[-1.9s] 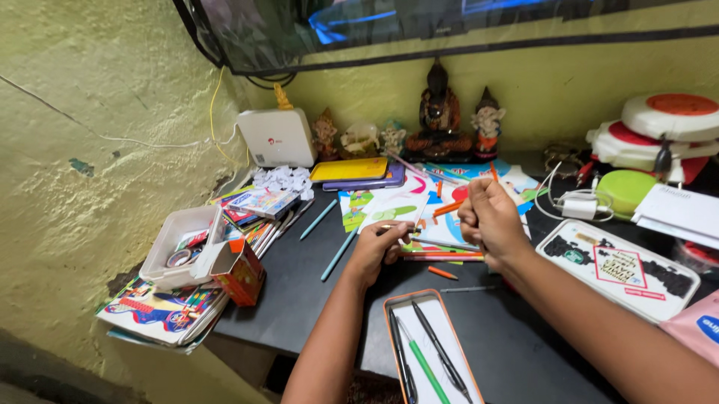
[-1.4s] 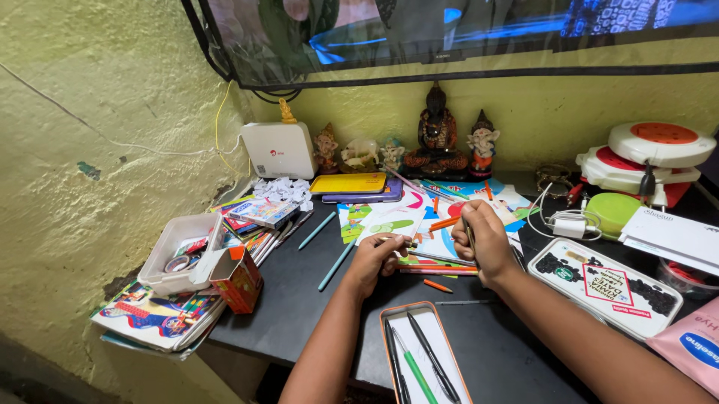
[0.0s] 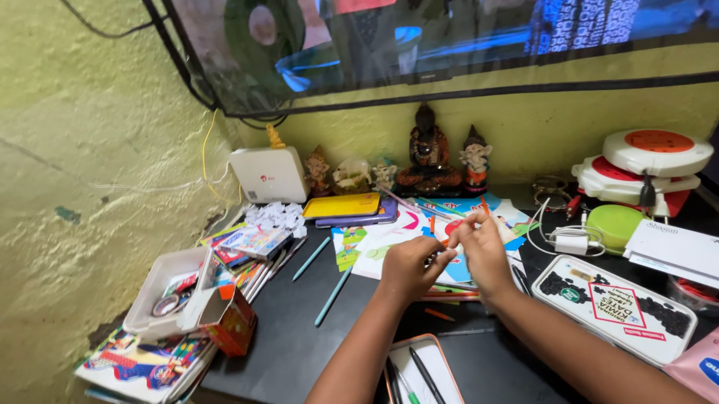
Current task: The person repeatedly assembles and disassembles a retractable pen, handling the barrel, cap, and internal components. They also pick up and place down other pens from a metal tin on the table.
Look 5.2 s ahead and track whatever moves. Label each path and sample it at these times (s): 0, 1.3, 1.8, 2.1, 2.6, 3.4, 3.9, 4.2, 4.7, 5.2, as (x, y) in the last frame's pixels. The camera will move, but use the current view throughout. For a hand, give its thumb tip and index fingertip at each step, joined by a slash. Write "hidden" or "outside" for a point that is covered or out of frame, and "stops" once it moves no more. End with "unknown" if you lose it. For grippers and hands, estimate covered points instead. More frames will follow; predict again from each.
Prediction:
dark pen front section with gold tip: (430, 259) (399, 245) (404, 254) (407, 255) (417, 260) (416, 284) (419, 286) (418, 271) (415, 253) (407, 247)
dark pen barrel: (463, 241) (427, 258) (433, 263) (436, 266) (440, 267) (434, 316) (440, 324) (450, 292) (448, 242) (436, 258)
left hand: (452, 254)/(441, 252) (418, 244)/(424, 249) (427, 255)/(429, 261) (430, 260)/(430, 265) (441, 279)/(447, 270) (428, 329)/(432, 317) (431, 333)/(436, 320) (439, 304)/(445, 295) (403, 226)/(430, 237) (385, 220)/(423, 230)
right hand: (464, 223)/(463, 222) (442, 283)/(418, 233) (453, 289)/(422, 243) (454, 288)/(424, 248) (449, 283)/(434, 274) (428, 330)/(416, 298) (435, 336)/(423, 302) (441, 309)/(431, 294) (447, 250)/(439, 229) (434, 265)/(427, 249)

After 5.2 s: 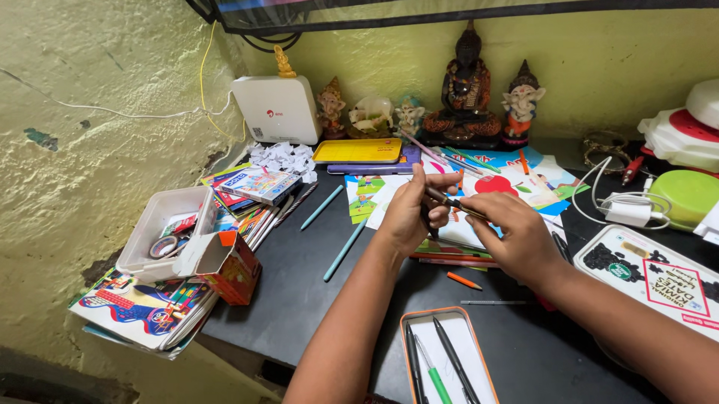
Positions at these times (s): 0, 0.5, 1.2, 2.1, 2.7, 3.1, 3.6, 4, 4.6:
dark pen front section with gold tip: (437, 196) (435, 196) (442, 190) (441, 188) (444, 190) (441, 189) (441, 190) (440, 186) (431, 183)
dark pen barrel: (474, 212) (467, 215) (489, 203) (487, 203) (483, 206) (487, 205) (484, 206) (486, 208) (475, 201)
left hand: (413, 163)/(457, 178) (407, 166)/(454, 179) (427, 167)/(456, 189) (445, 177)/(446, 185) (447, 179)/(448, 191) (444, 177)/(447, 189) (443, 177)/(449, 191) (441, 176)/(440, 182) (436, 175)/(439, 184)
right hand: (470, 221)/(464, 201) (469, 225)/(463, 205) (483, 208)/(480, 196) (483, 205)/(480, 191) (482, 206)/(477, 195) (482, 210)/(486, 199) (482, 206)/(484, 194) (477, 217)/(489, 189) (482, 209)/(481, 195)

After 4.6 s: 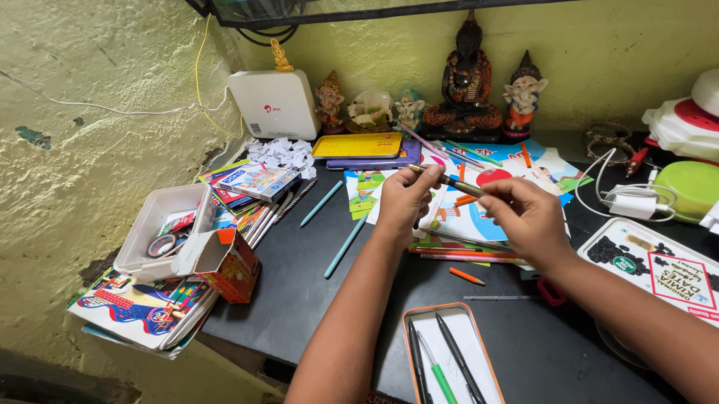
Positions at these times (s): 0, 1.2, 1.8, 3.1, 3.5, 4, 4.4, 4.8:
dark pen barrel: (477, 193) (471, 208) (476, 210) (469, 199) (465, 204) (477, 211) (466, 214) (472, 213)
left hand: (437, 167)/(440, 177) (440, 176)/(436, 153) (435, 175)/(441, 153) (435, 168)/(418, 184) (439, 172)/(421, 184) (444, 170)/(424, 184) stops
right hand: (484, 202)/(483, 187) (483, 202)/(466, 213) (491, 194)/(460, 215) (480, 216)/(493, 214) (472, 212)/(473, 214) (473, 225)/(488, 213) (470, 214)/(457, 207) (469, 220)/(472, 223)

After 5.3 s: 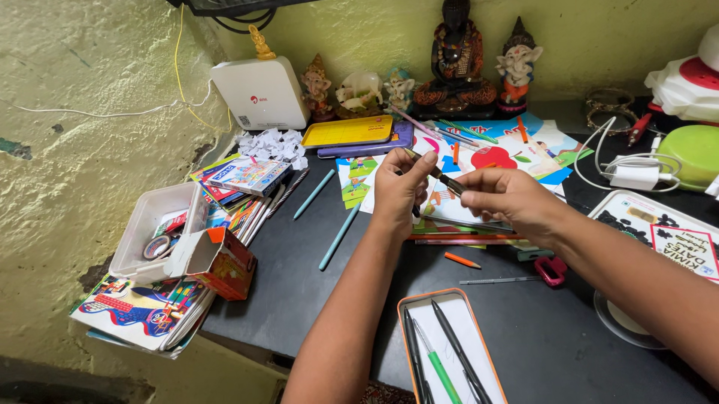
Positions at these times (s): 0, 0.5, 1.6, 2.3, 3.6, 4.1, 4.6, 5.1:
dark pen front section with gold tip: (425, 165) (421, 165) (419, 161) (421, 156) (408, 146) (410, 149) (417, 158) (376, 152)
dark pen barrel: (460, 189) (465, 184) (472, 178) (470, 186) (465, 191) (479, 204) (475, 199) (574, 98)
black pen cap: (416, 208) (414, 210) (413, 209) (413, 209) (405, 200) (406, 204) (410, 209) (392, 204)
left hand: (430, 154)/(414, 169) (424, 153)/(411, 166) (422, 154)/(411, 163) (425, 161)/(429, 143) (411, 147)/(411, 148) (412, 149)/(413, 151) (416, 154)/(416, 156) (373, 151)/(376, 153)
right hand: (466, 193)/(456, 191) (467, 189)/(464, 190) (474, 184)/(468, 171) (485, 171)/(464, 196) (471, 203)/(478, 193) (474, 210)/(493, 201) (477, 207)/(490, 195) (558, 114)/(565, 98)

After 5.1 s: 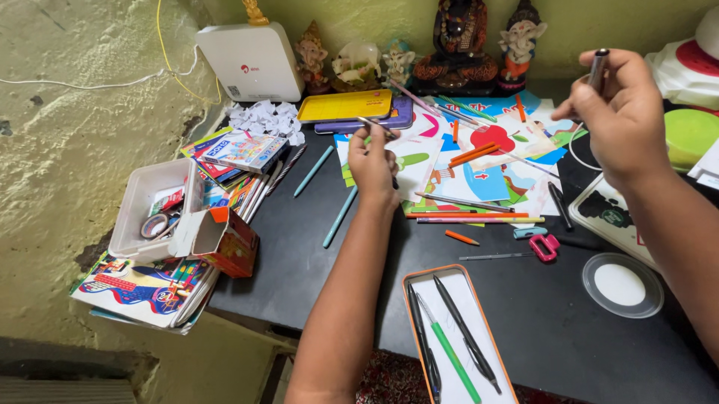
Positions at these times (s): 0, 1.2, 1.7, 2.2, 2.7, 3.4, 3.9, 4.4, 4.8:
dark pen front section with gold tip: (379, 127) (349, 133) (382, 130) (432, 135) (449, 141) (455, 143) (443, 135) (452, 136) (460, 139)
dark pen barrel: (597, 73) (513, 151) (472, 209) (538, 197) (545, 197) (544, 185) (532, 201) (521, 185) (515, 189)
black pen cap: (394, 182) hidden (389, 185) (420, 191) (432, 194) (439, 200) (435, 195) (439, 195) (442, 198)
metal pen refill: (440, 212) (440, 212) (441, 218) (490, 179) (493, 174) (498, 168) (487, 161) (492, 165) (498, 170)
left hand: (375, 126)/(378, 128) (346, 128)/(352, 134) (382, 126)/(382, 132) (429, 130)/(431, 140) (449, 135)/(448, 142) (453, 138)/(453, 149) (441, 131)/(443, 142) (453, 134)/(451, 141) (463, 142)/(460, 144)
right hand: (577, 89)/(586, 72) (505, 169)/(504, 159) (471, 220)/(471, 212) (511, 196)/(515, 193) (520, 194)/(524, 192) (547, 164)/(516, 162) (536, 198)/(510, 181) (518, 195)/(509, 189) (519, 193)/(508, 196)

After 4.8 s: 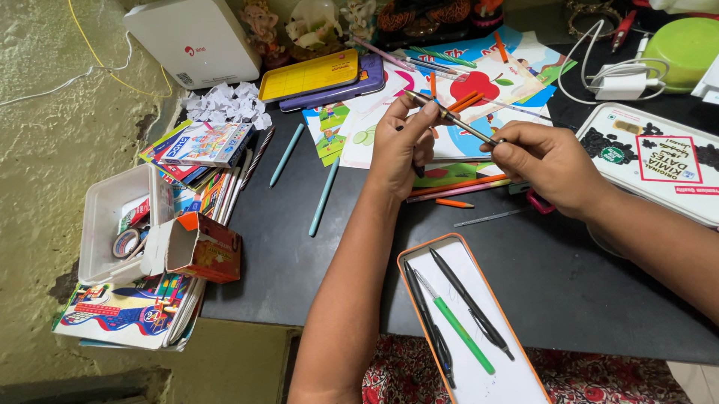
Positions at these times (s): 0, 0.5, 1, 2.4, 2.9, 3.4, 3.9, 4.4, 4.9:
dark pen front section with gold tip: (427, 102) (440, 104) (433, 103) (432, 100) (417, 102) (419, 102) (441, 110) (456, 112) (462, 116)
dark pen barrel: (494, 147) (502, 147) (509, 146) (504, 153) (508, 154) (507, 158) (513, 151) (518, 144) (522, 145)
black pen cap: (419, 169) (427, 174) (437, 172) (434, 170) (419, 163) (420, 165) (429, 176) (435, 175) (436, 176)
metal pen refill: (472, 130) (477, 130) (468, 125) (466, 126) (469, 132) (472, 139) (475, 145) hidden hidden
left hand: (431, 106)/(429, 108) (453, 118)/(450, 107) (441, 107)/(444, 99) (439, 105)/(442, 95) (419, 99)/(422, 94) (421, 100)/(426, 95) (443, 112)/(446, 104) (453, 115)/(453, 107) (468, 122)/(464, 113)
right hand: (498, 150)/(487, 156) (497, 149)/(493, 156) (492, 156)/(481, 140) (490, 166)/(481, 147) (496, 164)/(494, 152) (496, 167)/(493, 156) (488, 163)/(489, 168) (508, 149)/(499, 124) (507, 148)/(501, 125)

